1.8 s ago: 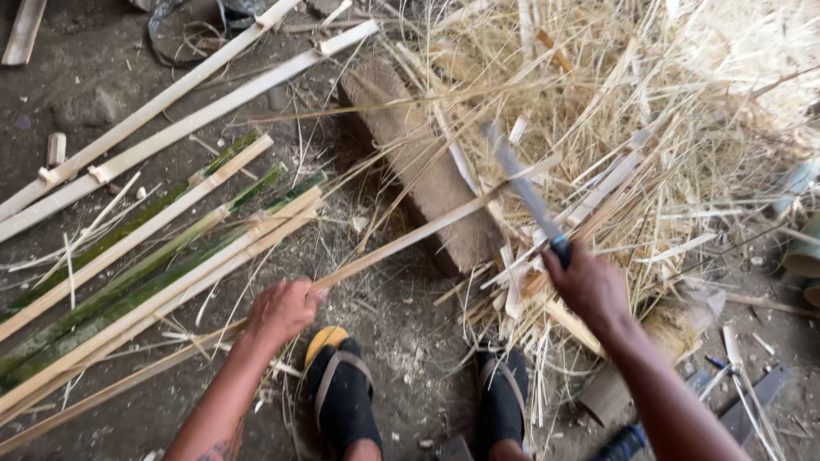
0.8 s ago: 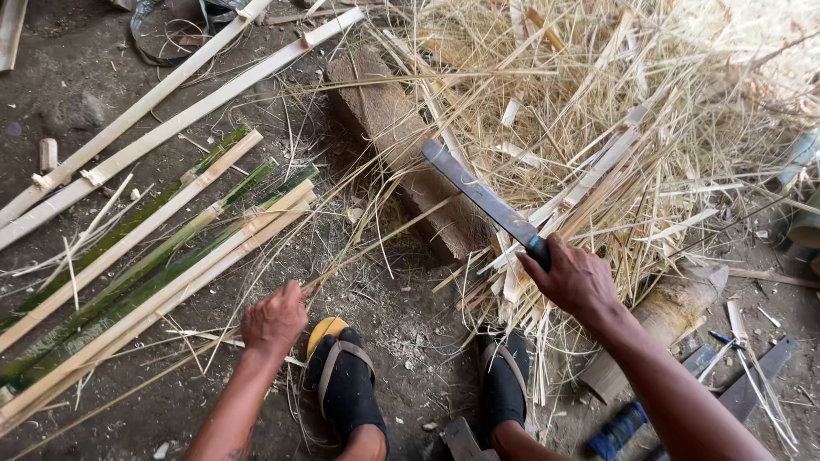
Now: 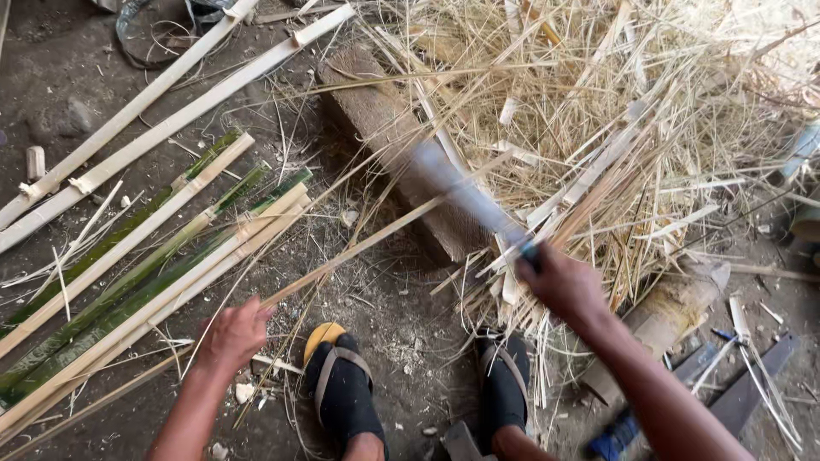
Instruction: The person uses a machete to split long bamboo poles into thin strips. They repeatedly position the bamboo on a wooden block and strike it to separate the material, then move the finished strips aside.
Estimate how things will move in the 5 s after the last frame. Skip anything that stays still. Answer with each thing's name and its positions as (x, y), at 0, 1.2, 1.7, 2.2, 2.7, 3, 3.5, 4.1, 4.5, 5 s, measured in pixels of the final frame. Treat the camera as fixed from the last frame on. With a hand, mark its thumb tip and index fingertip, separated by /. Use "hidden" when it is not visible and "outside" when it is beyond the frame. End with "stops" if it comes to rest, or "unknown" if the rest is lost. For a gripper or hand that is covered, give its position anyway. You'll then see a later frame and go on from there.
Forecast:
machete: (480, 207) (514, 192) (514, 192) (514, 192) (564, 187) (584, 221) (541, 236) (527, 237) (612, 220) (598, 257)
thin shaved bamboo strip: (266, 303) (134, 286) (53, 369) (172, 268) stops
bunch of thin bamboo shavings: (391, 160) (391, 160) (391, 160) (391, 160) (460, 109) (537, 154) (560, 266) (527, 264) outside hidden
left hand: (265, 313)/(260, 318) (171, 264)/(166, 270) (73, 357)/(70, 354) (372, 168)/(355, 136) (431, 177)/(370, 136) (432, 197)/(430, 202) (468, 254)/(465, 258) (454, 245)/(450, 244) (576, 180)/(553, 175) (451, 163)/(486, 139)
right hand: (523, 269)/(539, 273) (332, 148)/(356, 151) (259, 228)/(237, 200) (457, 176)/(463, 165) (565, 266)/(586, 247) (562, 299)/(572, 287) (522, 287)/(534, 279) (517, 292)/(517, 276) (546, 294)/(557, 299) (546, 302)/(553, 302)

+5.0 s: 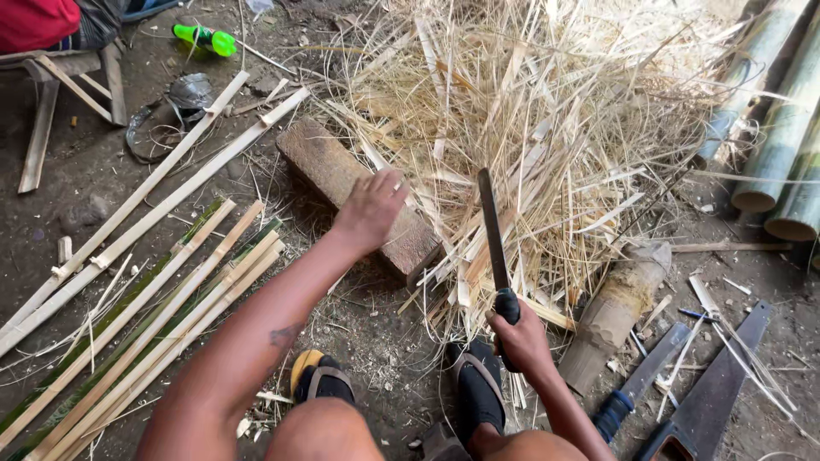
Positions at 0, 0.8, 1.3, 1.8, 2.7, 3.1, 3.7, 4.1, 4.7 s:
machete: (497, 262) (200, 265) (284, 270) (359, 355) (356, 314) (401, 304) (383, 320) (367, 305) (329, 298)
long green-backed bamboo slat: (151, 218) (34, 274) (75, 241) (165, 409) (265, 237) (309, 167) (350, 233) (398, 173) (322, 215)
left hand: (377, 205)/(402, 181) (102, 276)/(86, 260) (116, 262)/(115, 254) (238, 304)/(228, 275) (166, 321)/(171, 310) (375, 211)/(356, 159) (188, 369)/(176, 361) (293, 262)/(284, 267) (294, 316)/(293, 294)
right hand: (485, 317)/(495, 317) (276, 312)/(287, 307) (322, 328)/(335, 324) (374, 348)/(370, 349) (368, 365)/(376, 365) (393, 351)/(403, 353) (389, 354)/(399, 351) (386, 347)/(398, 351) (359, 336)/(366, 333)

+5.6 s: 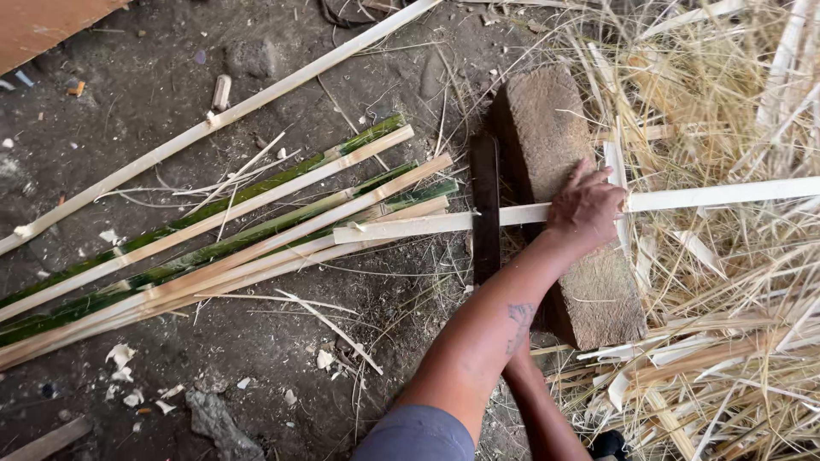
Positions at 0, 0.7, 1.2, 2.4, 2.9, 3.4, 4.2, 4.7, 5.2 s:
machete: (486, 241) (322, 259) (494, 239) (525, 229) (428, 233) (366, 258) (529, 214) (425, 249) (510, 237)
long green-backed bamboo slat: (615, 202) (597, 203) (610, 203) (612, 196) (600, 199) (611, 202) (619, 195) (604, 200) (612, 192)
left hand: (604, 210)/(620, 203) (629, 212)/(621, 197) (614, 211)/(621, 184) (612, 193)/(610, 208) (613, 194)/(608, 207) (620, 196)/(621, 190) (622, 201)/(628, 195) (622, 188)/(641, 168) (615, 189)/(607, 187)
right hand: (503, 300)/(498, 298) (355, 307)/(358, 298) (490, 290)/(492, 285) (504, 300)/(511, 287) (425, 286)/(432, 287) (382, 320)/(386, 312) (487, 289)/(490, 285) (431, 302)/(436, 302) (502, 316)/(511, 305)

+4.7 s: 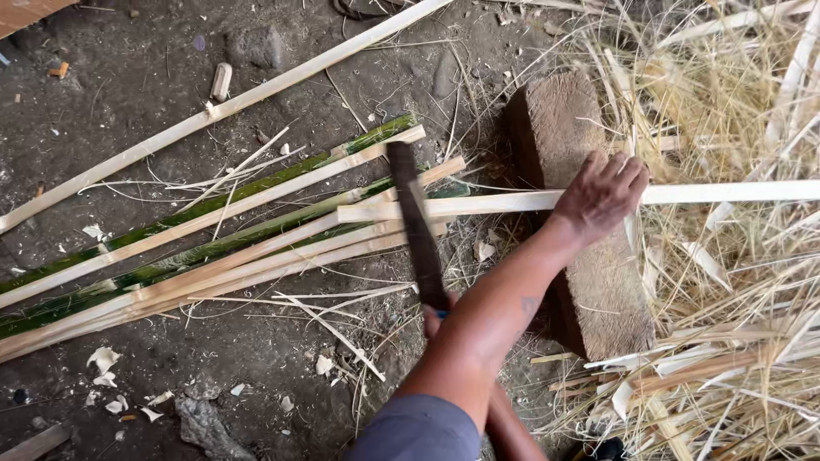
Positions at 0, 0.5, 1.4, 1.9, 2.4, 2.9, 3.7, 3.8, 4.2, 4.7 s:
machete: (422, 246) (509, 231) (330, 255) (526, 216) (365, 239) (391, 246) (601, 318) (593, 329) (528, 316) (533, 310)
long green-backed bamboo slat: (609, 196) (616, 187) (610, 192) (623, 195) (623, 187) (639, 196) outside outside outside outside
left hand: (628, 185)/(649, 163) (620, 183)/(611, 181) (629, 183)/(628, 178) (652, 191)/(638, 203) (640, 185)/(634, 193) (692, 182)/(700, 142) (457, 299)/(451, 288) (455, 298)/(446, 288) (435, 288)/(428, 288) (393, 299)/(388, 293)
right hand: (428, 302)/(433, 301) (500, 313)/(509, 301) (360, 311)/(368, 305) (524, 303)/(536, 284) (377, 287)/(385, 283) (394, 329)/(400, 322) (586, 436)/(616, 411) (586, 425)/(603, 403) (572, 411)/(574, 396) (607, 401)/(617, 379)

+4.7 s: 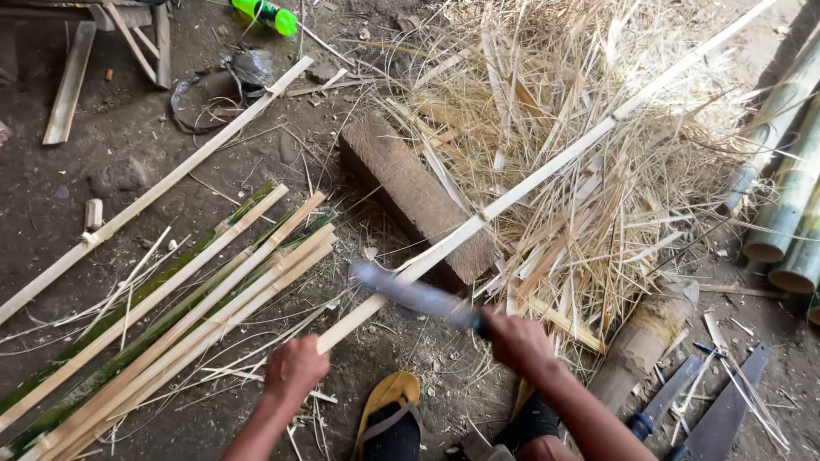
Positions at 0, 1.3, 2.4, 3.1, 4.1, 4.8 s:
machete: (425, 300) (423, 304) (454, 253) (474, 245) (471, 243) (487, 250)
long green-backed bamboo slat: (538, 178) (528, 195) (455, 230) (418, 252) (406, 248) (401, 268)
left hand: (320, 352)/(315, 352) (338, 332)/(329, 341) (371, 296)/(356, 292) (245, 359)/(244, 351) (274, 346)/(265, 328) (340, 309)/(331, 307)
right hand: (499, 330)/(497, 313) (474, 351)/(470, 331) (460, 301)/(480, 311) (484, 281)/(507, 278) (496, 289)/(518, 289) (487, 307)/(498, 319)

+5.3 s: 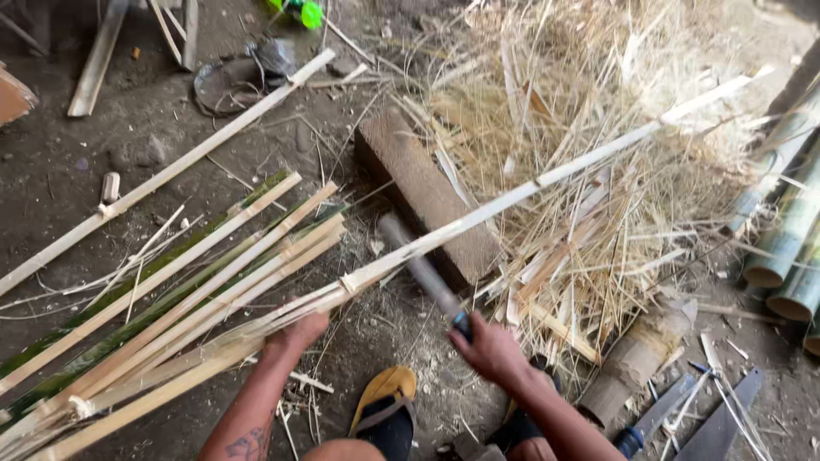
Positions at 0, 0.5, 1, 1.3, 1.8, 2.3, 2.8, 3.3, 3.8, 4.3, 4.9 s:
machete: (429, 279) (484, 238) (424, 272) (428, 271) (438, 263) (468, 239) (452, 250) (476, 249) (478, 252) (475, 242) (390, 315)
long green-backed bamboo slat: (384, 266) (392, 249) (379, 268) (382, 257) (376, 267) (376, 261) (370, 264) (370, 270) (358, 281) (358, 275) (376, 276)
left hand: (328, 294)/(320, 301) (336, 295)/(320, 292) (299, 321)/(292, 330) (291, 317)/(281, 319) (282, 325)/(275, 327) (312, 312)/(296, 299) (288, 312)/(283, 314) (308, 315)/(294, 296) (278, 320)/(271, 323) (297, 317)/(284, 304) (315, 303)/(306, 308)
right hand: (450, 322)/(470, 315) (476, 300)/(488, 316) (453, 322)/(474, 325) (454, 322)/(476, 318) (454, 315)/(472, 321) (466, 296)/(481, 309) (460, 299)/(477, 304) (480, 302)/(497, 312) (485, 301)/(493, 311) (479, 302)/(497, 312) (445, 359)/(460, 340)

